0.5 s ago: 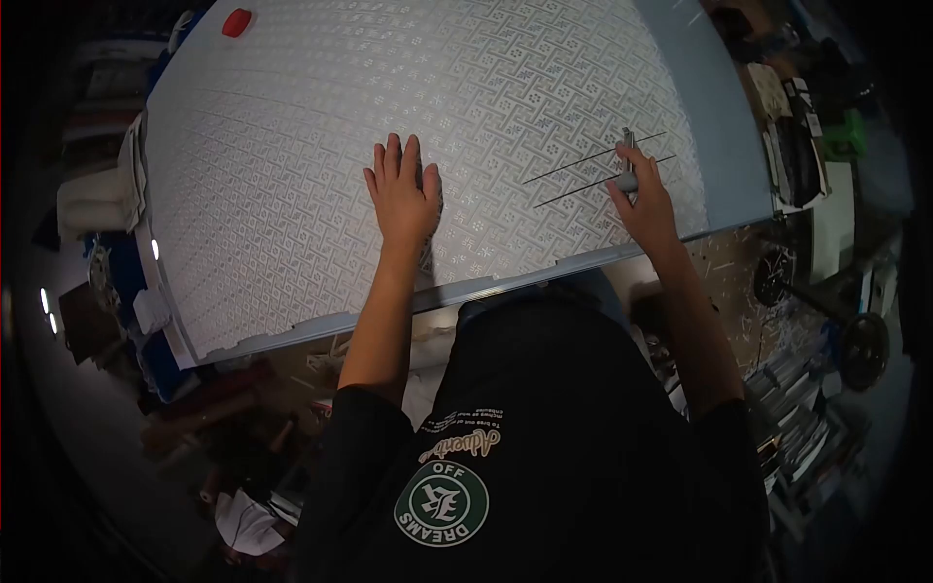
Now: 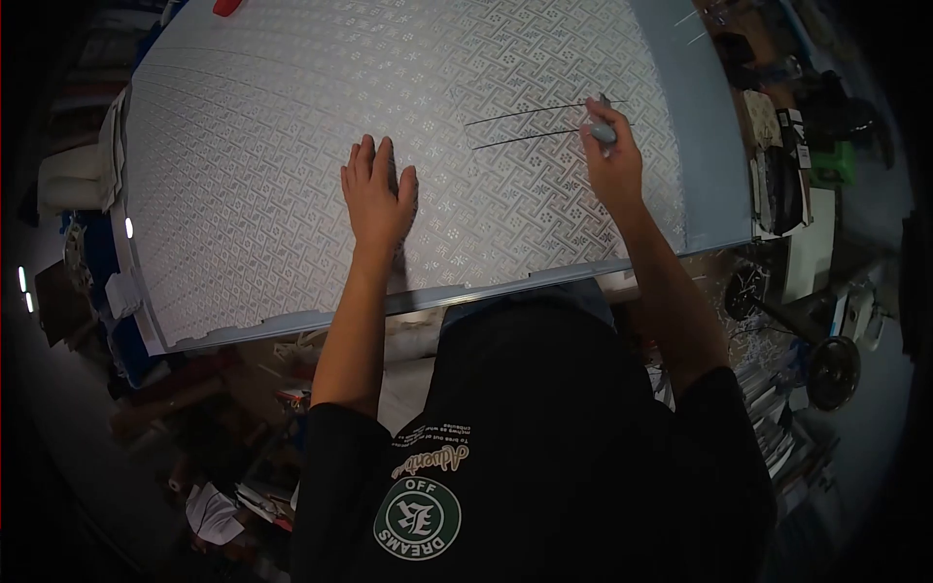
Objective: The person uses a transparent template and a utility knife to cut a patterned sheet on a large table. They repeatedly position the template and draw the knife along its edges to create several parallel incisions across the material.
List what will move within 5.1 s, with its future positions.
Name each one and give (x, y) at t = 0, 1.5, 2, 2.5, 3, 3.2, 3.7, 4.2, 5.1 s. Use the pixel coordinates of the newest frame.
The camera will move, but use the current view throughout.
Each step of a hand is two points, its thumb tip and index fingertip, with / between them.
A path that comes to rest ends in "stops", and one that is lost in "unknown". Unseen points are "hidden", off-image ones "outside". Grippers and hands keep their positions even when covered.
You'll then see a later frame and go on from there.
transparent template with dark lines: (545, 118) (545, 99) (545, 99) (546, 99) (551, 97) (547, 98) (552, 98) (548, 98) (545, 103)
gray utility knife: (602, 122) (637, 115) stops
left hand: (410, 171)/(385, 140) (497, 155)/(481, 123) (497, 153)/(480, 121) unknown
right hand: (580, 133)/(590, 108) (620, 140)/(624, 117) (621, 140)/(628, 115) (617, 144)/(626, 120) stops

